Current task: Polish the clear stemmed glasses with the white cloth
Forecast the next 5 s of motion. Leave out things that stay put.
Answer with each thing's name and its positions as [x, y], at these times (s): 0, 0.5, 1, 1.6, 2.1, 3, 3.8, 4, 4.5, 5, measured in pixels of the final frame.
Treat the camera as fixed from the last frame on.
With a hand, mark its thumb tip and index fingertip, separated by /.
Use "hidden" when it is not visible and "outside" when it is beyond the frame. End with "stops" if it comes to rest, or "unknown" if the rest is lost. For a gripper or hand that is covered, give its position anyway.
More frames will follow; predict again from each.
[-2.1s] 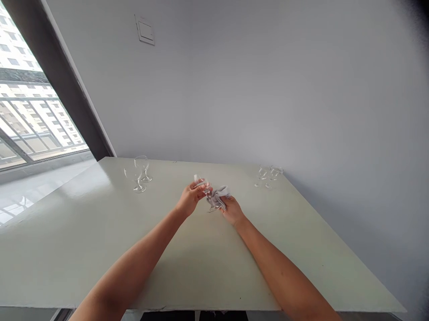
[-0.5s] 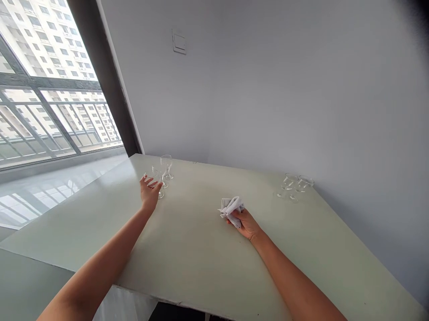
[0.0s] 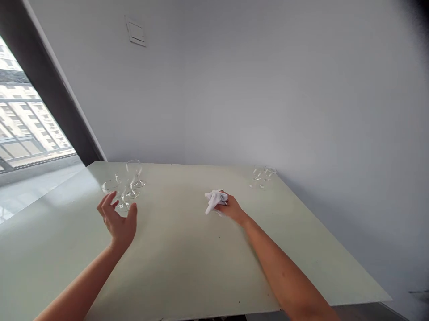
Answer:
white cloth: [215, 200] [240, 193] [275, 192] [271, 191] [234, 185] [225, 200] [195, 218] [198, 221] [223, 206] [203, 213]
clear stemmed glass: [255, 177] [255, 177] [254, 178] [245, 179] [202, 186] [189, 194] [192, 199] [199, 204] [194, 197] [195, 200]
left hand: [138, 205]/[117, 193] [220, 189]/[220, 184] [258, 183]/[250, 176] [249, 186]/[246, 183] [204, 193]/[202, 191] [189, 200]/[185, 190] [196, 204]/[189, 191] [200, 208]/[194, 194] [197, 204]/[189, 191] [200, 207]/[192, 194]
right hand: [213, 208]/[213, 202] [238, 195]/[240, 195] [277, 191]/[275, 190] [272, 191]/[270, 188] [233, 191]/[236, 181] [235, 185]/[234, 186] [198, 213]/[191, 198] [199, 212]/[192, 204] [230, 185]/[224, 181] [209, 193]/[205, 190]

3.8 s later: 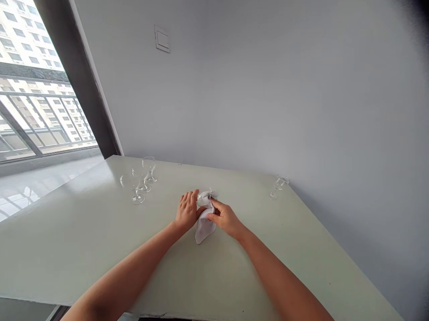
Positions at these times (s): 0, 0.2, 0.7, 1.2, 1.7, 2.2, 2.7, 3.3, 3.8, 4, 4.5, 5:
white cloth: [205, 218] [208, 222] [233, 210] [212, 215] [211, 216] [209, 214] [214, 217] [226, 226] [219, 240] [221, 229] [220, 228] [216, 244]
clear stemmed glass: [203, 200] [209, 205] [205, 198] [205, 201] [205, 202] [209, 204] [211, 206] [222, 218] [212, 229] [216, 223] [214, 220] [211, 229]
left hand: [206, 205]/[200, 191] [209, 209]/[205, 195] [207, 205]/[199, 192] [209, 208]/[202, 195] [208, 208]/[203, 196] [209, 210]/[206, 197] [208, 210]/[210, 197] [216, 225]/[215, 221] [209, 230]/[207, 234] [206, 225]/[214, 214] [204, 223]/[208, 216] [204, 238]/[199, 235]
right hand: [208, 214]/[203, 198] [209, 213]/[203, 204] [243, 190]/[236, 185] [220, 196]/[216, 192] [216, 206]/[208, 203] [208, 212]/[204, 205] [215, 221]/[209, 212] [226, 228]/[223, 230] [221, 247]/[221, 250] [220, 226]/[217, 228] [221, 228]/[218, 230] [221, 248]/[207, 246]

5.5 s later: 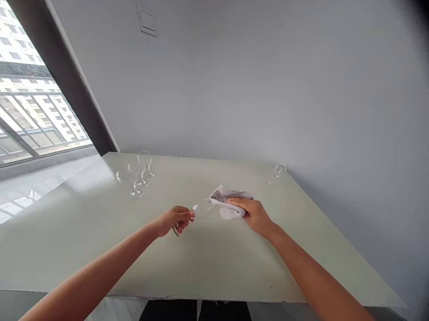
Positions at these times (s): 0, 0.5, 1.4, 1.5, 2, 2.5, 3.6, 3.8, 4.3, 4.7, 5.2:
white cloth: [229, 202] [208, 203] [221, 199] [222, 198] [218, 210] [211, 208] [214, 203] [208, 209] [215, 204] stops
clear stemmed glass: [200, 210] [204, 210] [219, 192] [220, 192] [214, 195] [202, 194] [197, 185] [194, 190] [155, 194] [118, 196] [120, 193]
left hand: [195, 214]/[192, 222] [199, 221]/[197, 224] [215, 205]/[212, 190] [215, 205]/[213, 189] [214, 200]/[217, 195] [208, 194]/[207, 192] [200, 187]/[202, 186] [203, 190]/[197, 183] [165, 193]/[154, 186] [129, 198]/[112, 192] [130, 203]/[113, 192]
right hand: [237, 209]/[224, 205] [205, 217]/[201, 212] [223, 199]/[216, 198] [220, 200]/[215, 197] [219, 200]/[212, 205] [205, 218]/[205, 204] [214, 205]/[213, 201] [213, 204]/[207, 204] [224, 199]/[222, 200] [224, 197]/[223, 200] [220, 202]/[215, 202]

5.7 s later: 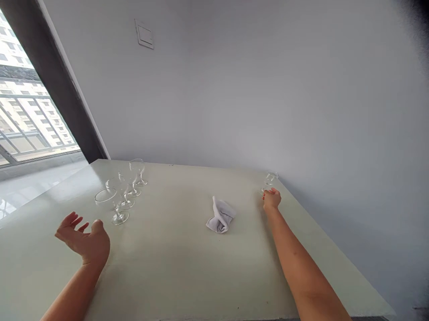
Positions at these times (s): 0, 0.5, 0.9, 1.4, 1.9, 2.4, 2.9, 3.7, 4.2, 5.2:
white cloth: [221, 217] [221, 217] [221, 217] [216, 220] [208, 229] [193, 233] [201, 232] [208, 233] [205, 258] [213, 216]
clear stemmed glass: [269, 182] [249, 179] [189, 205] [176, 203] [186, 211] [193, 218] [197, 224] [205, 222] [196, 243] [207, 229]
left hand: [101, 221]/[73, 213] [119, 219]/[102, 210] [200, 212]/[200, 203] [179, 208]/[178, 205] [192, 217]/[184, 203] [193, 222]/[193, 209] [197, 228]/[198, 222] [196, 229]/[199, 221] [193, 249]/[187, 259] [199, 233]/[200, 224]
right hand: [263, 188]/[269, 185] [241, 183]/[243, 182] [188, 220]/[183, 221] [214, 212]/[221, 212] [208, 203]/[206, 204] [196, 230]/[194, 229] [202, 234]/[202, 235] [212, 227]/[209, 229] [211, 262]/[207, 261] [213, 199]/[208, 213]

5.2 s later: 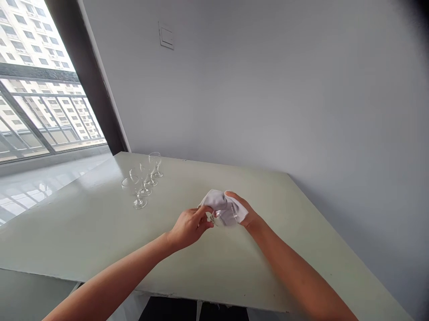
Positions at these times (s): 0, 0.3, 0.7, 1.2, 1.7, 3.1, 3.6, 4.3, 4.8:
white cloth: [225, 207] [219, 201] [222, 210] [215, 214] [208, 217] [213, 219] [212, 218] [202, 234] [196, 237]
clear stemmed glass: [220, 217] [217, 194] [223, 194] [206, 197] [203, 199] [165, 166] stops
left hand: [211, 221]/[212, 213] [211, 202]/[208, 187] [218, 207]/[218, 192] [210, 196]/[208, 191] [207, 194]/[210, 200] [172, 166]/[159, 161] [183, 187]/[175, 182] [178, 197]/[171, 189] [178, 196]/[173, 189]
right hand: [225, 191]/[220, 204] [231, 191]/[218, 191] [222, 202]/[216, 206] [215, 212]/[212, 212] [210, 224]/[202, 222] [211, 217]/[210, 213] [216, 219]/[212, 213] [207, 227]/[201, 217] [193, 248]/[186, 243]

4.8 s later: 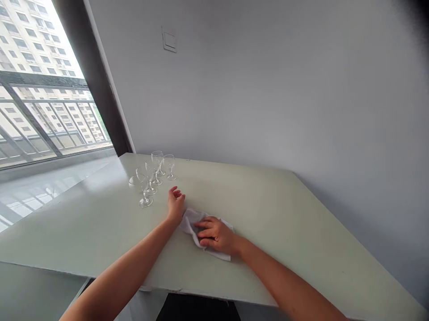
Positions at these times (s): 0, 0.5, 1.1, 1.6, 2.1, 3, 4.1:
white cloth: [203, 234] [201, 204] [278, 183] [261, 193] [201, 233] [307, 217] [196, 224]
left hand: [183, 195]/[178, 187] [181, 192]/[178, 182] [185, 194]/[182, 187] [188, 195]/[186, 188] [186, 195]/[183, 188] [191, 197]/[192, 190] [174, 191]/[172, 184]
right hand: [200, 244]/[193, 240] [192, 212]/[184, 207] [267, 181]/[268, 178] [249, 194]/[251, 188] [190, 269]/[184, 242] [289, 211]/[289, 204] [185, 242]/[176, 228]

